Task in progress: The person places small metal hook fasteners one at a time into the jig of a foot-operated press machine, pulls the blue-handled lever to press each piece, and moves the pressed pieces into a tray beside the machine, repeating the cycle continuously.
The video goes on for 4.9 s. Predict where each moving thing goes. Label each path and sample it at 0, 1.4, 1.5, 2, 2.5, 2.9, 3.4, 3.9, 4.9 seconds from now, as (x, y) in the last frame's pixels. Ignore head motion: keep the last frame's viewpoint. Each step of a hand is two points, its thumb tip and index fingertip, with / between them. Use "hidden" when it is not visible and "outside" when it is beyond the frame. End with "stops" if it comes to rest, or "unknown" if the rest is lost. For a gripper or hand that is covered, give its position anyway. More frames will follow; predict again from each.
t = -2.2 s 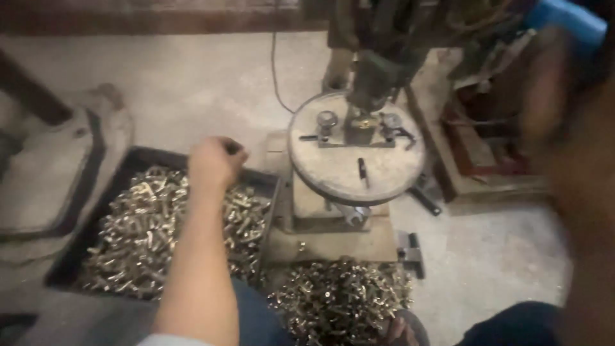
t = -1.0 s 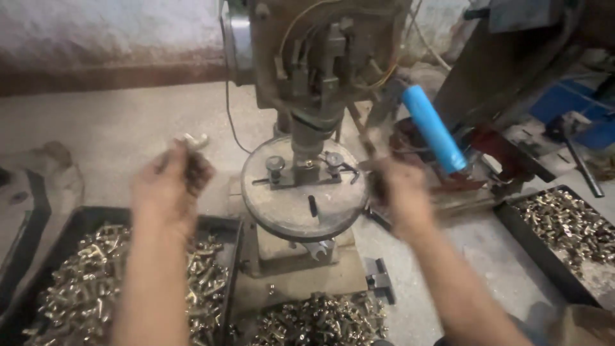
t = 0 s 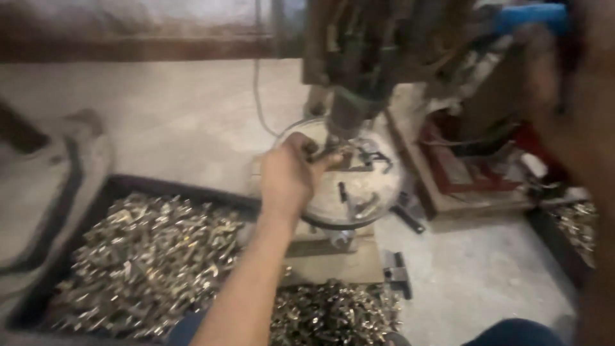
blue-handled press lever: (533, 19) (604, 44) (604, 44) (604, 44) (604, 44) (516, 82) (463, 95) (451, 90) (571, 67)
small metal hook fastener: (338, 154) (357, 139) (357, 139) (357, 139) hidden hidden hidden hidden hidden
small metal hook fastener: hidden (278, 131) (291, 136) (354, 164) (352, 147) (356, 160) (351, 144) (351, 144) hidden
small metal hook fastener: hidden hidden hidden hidden hidden hidden hidden (248, 208) (367, 162)
left hand: (328, 153)/(305, 148) (270, 135)/(272, 130) (283, 141)/(285, 136) (350, 164)/(351, 155) (345, 151)/(338, 149) (344, 161)/(336, 162) (231, 202)/(232, 197) (250, 203)/(245, 204) (366, 168)/(365, 154)
right hand: (537, 69)/(553, 35) (352, 173)/(374, 185) (348, 158)/(379, 168) (407, 179)/(421, 174) (497, 148)/(510, 134) (492, 114)/(510, 102) (456, 104)/(472, 114) (464, 95)/(464, 96) (408, 183)/(428, 168)

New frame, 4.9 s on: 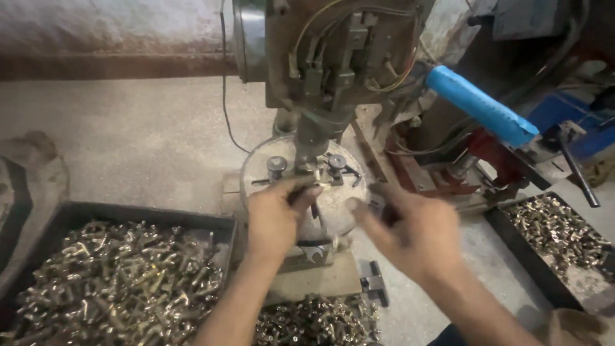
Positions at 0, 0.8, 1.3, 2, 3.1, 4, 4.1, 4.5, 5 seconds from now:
blue-handled press lever: (480, 106) (480, 106) (400, 133) (409, 135) (463, 105) (379, 143) (378, 139) (405, 134) (474, 106)
small metal hook fastener: (320, 180) (301, 167) (304, 175) (304, 175) hidden hidden hidden hidden hidden
small metal hook fastener: hidden hidden hidden (198, 211) (297, 168) (288, 178) (288, 178) (288, 178) (313, 170)
small metal hook fastener: hidden hidden hidden hidden hidden hidden hidden (176, 204) (272, 188)
left hand: (315, 192)/(312, 178) (293, 184)/(293, 175) (183, 200)/(170, 205) (191, 207)/(194, 219) (295, 188)/(294, 180) (190, 277)/(175, 270) (186, 269)/(182, 267) (173, 213)/(167, 212) (264, 203)/(260, 196)
right hand: (354, 207)/(372, 188) (465, 142)/(481, 123) (385, 143)/(410, 143) (430, 106)/(398, 112) (387, 150)/(383, 148) (374, 143)/(394, 136) (370, 142)/(391, 130) (385, 122)/(381, 132) (294, 185)/(323, 182)

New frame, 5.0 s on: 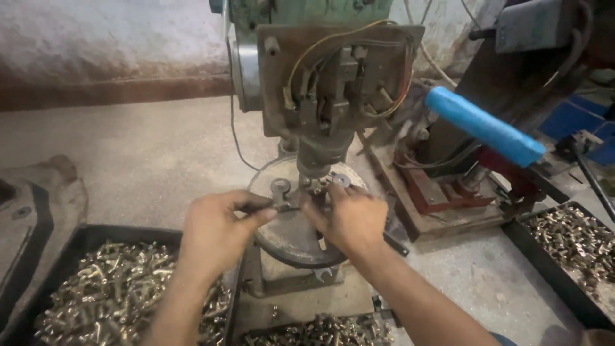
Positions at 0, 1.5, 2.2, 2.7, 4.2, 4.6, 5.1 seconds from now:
blue-handled press lever: (484, 125) (484, 125) (396, 132) (431, 144) (386, 158) (375, 154) (465, 127)
small metal hook fastener: (280, 202) (306, 178) (309, 174) (309, 174) hidden hidden hidden
left hand: (273, 216)/(269, 209) (304, 186)/(295, 189) (199, 279)/(194, 273) (207, 261)/(197, 259) (171, 212)/(163, 212) (169, 263)/(166, 267) (124, 189)/(129, 183)
right hand: (302, 198)/(331, 194) (384, 198)/(389, 186) (382, 134)/(399, 130) (477, 126)/(403, 139) (390, 160)/(412, 159) (380, 153)/(395, 152) (457, 138)/(405, 179)

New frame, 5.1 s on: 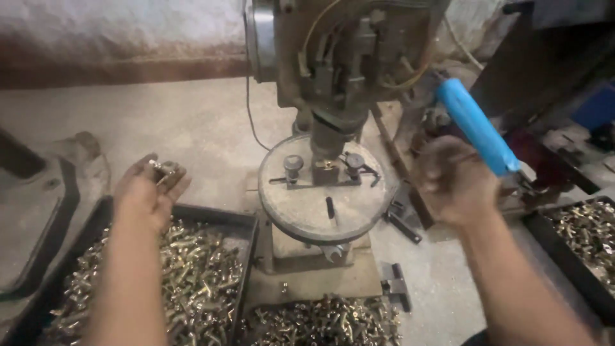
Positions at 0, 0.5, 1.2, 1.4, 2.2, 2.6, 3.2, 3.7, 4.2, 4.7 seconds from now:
blue-handled press lever: (478, 126) (478, 126) (478, 126) (448, 120) (432, 129) (549, 94) (549, 94) (437, 134) (429, 126) (543, 116)
small metal hook fastener: (163, 171) (295, 184) (329, 168) (313, 181) (313, 181) (313, 181) hidden hidden hidden hidden
small metal hook fastener: hidden hidden hidden hidden hidden (223, 181) (342, 165) (330, 173) stops
left hand: (156, 165)/(161, 160) (286, 200)/(287, 185) (328, 175)/(311, 180) (278, 185)/(262, 182) (236, 253)/(237, 250) (227, 194)/(220, 196) (345, 186)/(340, 178) (252, 181)/(231, 181) (228, 269)/(230, 261) (242, 251)/(242, 253)
right hand: (505, 126)/(442, 169) (320, 182)/(348, 188) (481, 141)/(519, 114) (454, 136)/(483, 128) (418, 134)/(432, 141) (336, 185)/(360, 188) (429, 167)/(435, 159) (437, 154)/(470, 165) (421, 127)/(431, 136) (427, 146)/(403, 163)

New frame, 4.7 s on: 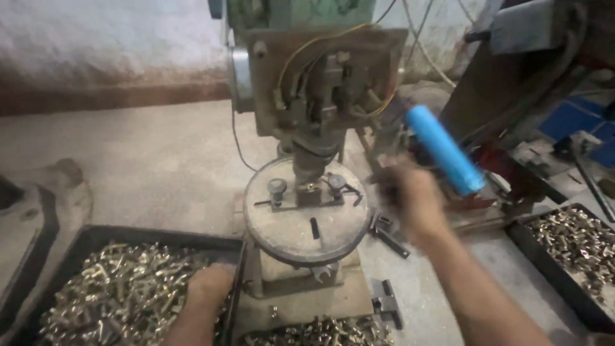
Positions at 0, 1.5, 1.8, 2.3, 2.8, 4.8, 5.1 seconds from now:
small metal hook fastener: hidden (285, 217) (310, 210) (303, 199) stops
left hand: (227, 274)/(227, 276) (297, 230)/(303, 206) (241, 209)/(242, 191) (168, 203)/(165, 192) (146, 338)/(141, 325) (171, 270)/(155, 268) (166, 303)/(161, 296)
right hand: (395, 165)/(376, 181) (314, 248)/(310, 226) (315, 228)/(316, 220) (324, 201)/(343, 210) (373, 178)/(381, 169) unknown

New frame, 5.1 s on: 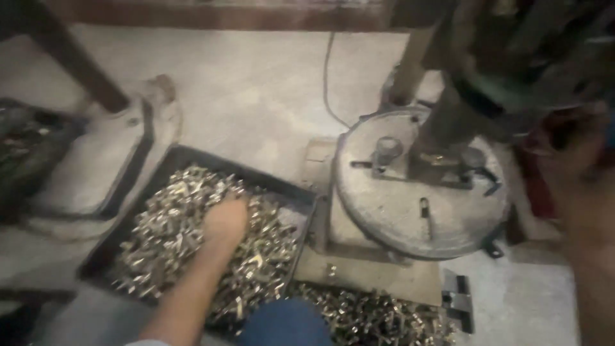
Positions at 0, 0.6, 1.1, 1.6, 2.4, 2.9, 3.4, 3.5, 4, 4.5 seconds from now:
small metal hook fastener: (438, 161) (438, 161) (450, 140) hidden hidden hidden hidden hidden hidden hidden
small metal hook fastener: hidden hidden (378, 150) (428, 136) (424, 145) (424, 145) hidden hidden hidden hidden
small metal hook fastener: hidden hidden hidden hidden hidden (295, 160) (407, 162) (419, 148) (434, 145) (450, 146)
left hand: (246, 211)/(243, 203) (258, 180)/(262, 169) (387, 170)/(372, 157) (444, 154)/(428, 147) (264, 220)/(264, 220) (296, 175)/(295, 171) (404, 162)/(402, 151) (410, 162)/(407, 150) (435, 163)/(430, 154) (337, 146)/(321, 139)
right hand: (560, 149)/(564, 136) (495, 174)/(499, 172) (424, 154)/(462, 166) outside (580, 126)/(589, 118) outside/(569, 147) (441, 160)/(470, 176) (439, 158)/(473, 169) (544, 197)/(587, 172) outside

